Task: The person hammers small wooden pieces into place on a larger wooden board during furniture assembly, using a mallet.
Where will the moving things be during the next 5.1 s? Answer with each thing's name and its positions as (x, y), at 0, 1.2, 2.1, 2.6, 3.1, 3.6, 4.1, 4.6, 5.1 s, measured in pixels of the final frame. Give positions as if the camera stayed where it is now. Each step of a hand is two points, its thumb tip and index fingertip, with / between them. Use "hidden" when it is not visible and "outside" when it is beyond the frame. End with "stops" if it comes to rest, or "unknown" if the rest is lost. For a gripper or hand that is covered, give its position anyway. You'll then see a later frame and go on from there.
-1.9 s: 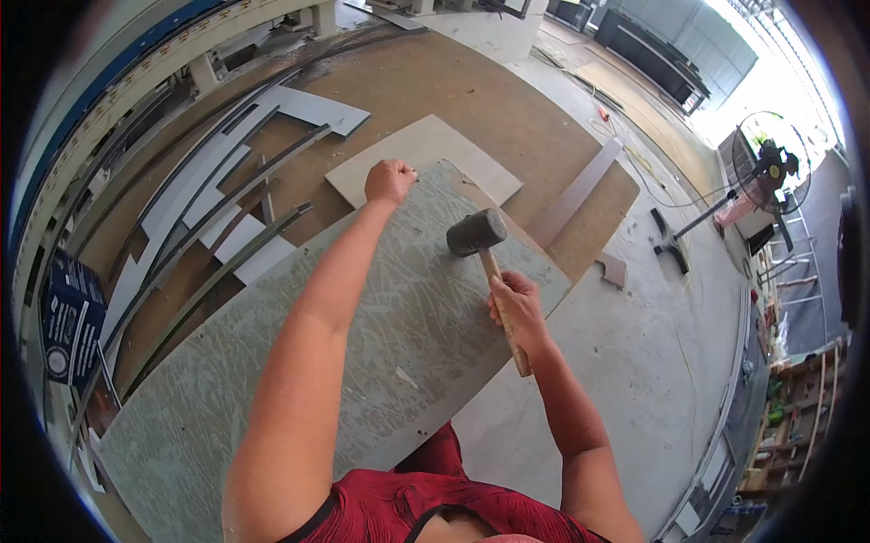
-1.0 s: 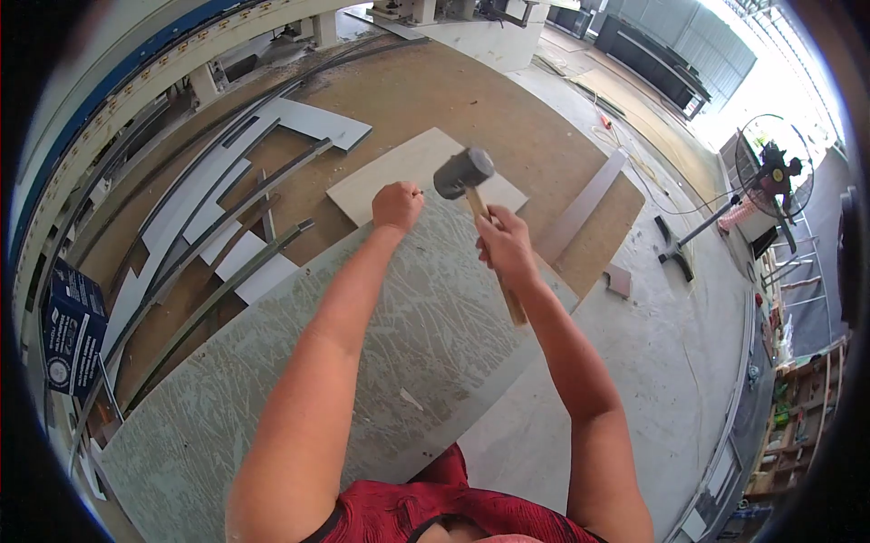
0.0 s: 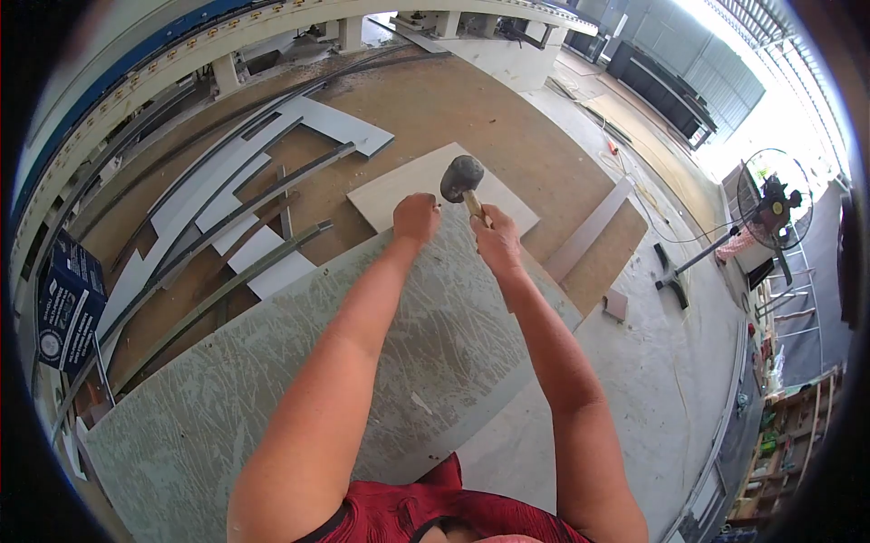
rubber mallet with wooden handle: (468, 194) (460, 333) (465, 343) (465, 343) (465, 343) (460, 332) (607, 336) (630, 383) (615, 388)
handful of small nails: hidden hidden (391, 386) (433, 428) (441, 441) (374, 431) hidden hidden hidden
left hand: (434, 207)/(432, 207) (359, 264)/(376, 274) (341, 343)/(403, 335) (438, 399)/(446, 399) (452, 414)/(457, 415) (384, 403)/(384, 402) (532, 329)/(526, 326) (562, 297)/(561, 296) (563, 297)/(562, 297)
right hand: (473, 220)/(480, 212) (477, 354)/(481, 333) (414, 419)/(403, 404) (460, 411)/(461, 399) (470, 427)/(464, 410) (483, 370)/(490, 346) (609, 375)/(605, 365) (629, 412)/(627, 405) (616, 416)/(617, 408)

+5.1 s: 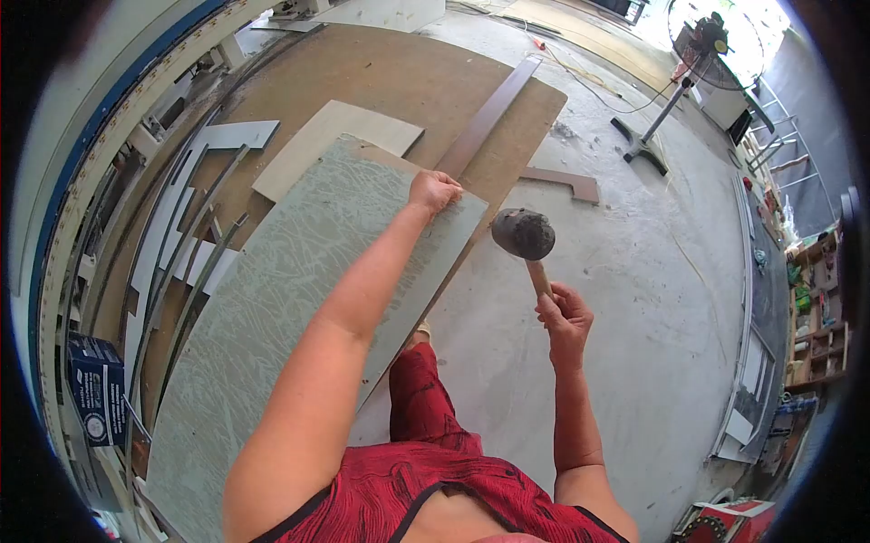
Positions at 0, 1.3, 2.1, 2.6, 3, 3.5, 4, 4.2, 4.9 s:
rubber mallet with wooden handle: (534, 265) (480, 198) (434, 221) (394, 251) (384, 244) stops
handful of small nails: hidden hidden (352, 285) (343, 335) (358, 353) (405, 381) (438, 407) (447, 407) (390, 375)
left hand: (459, 190)/(459, 191) (443, 183)/(446, 178) (344, 272)/(351, 259) (334, 324)/(338, 307) (353, 346)/(355, 323) (401, 364)/(408, 341) (436, 386)/(457, 370) (443, 381)/(464, 374) (395, 348)/(398, 349)
right hand: (544, 297)/(546, 286) (501, 226)/(505, 214) (457, 259)/(464, 241) (412, 298)/(413, 280) (387, 375)/(383, 356) (427, 403)/(426, 387) (460, 406)/(458, 399) (472, 387)/(472, 380) (403, 359)/(418, 351)

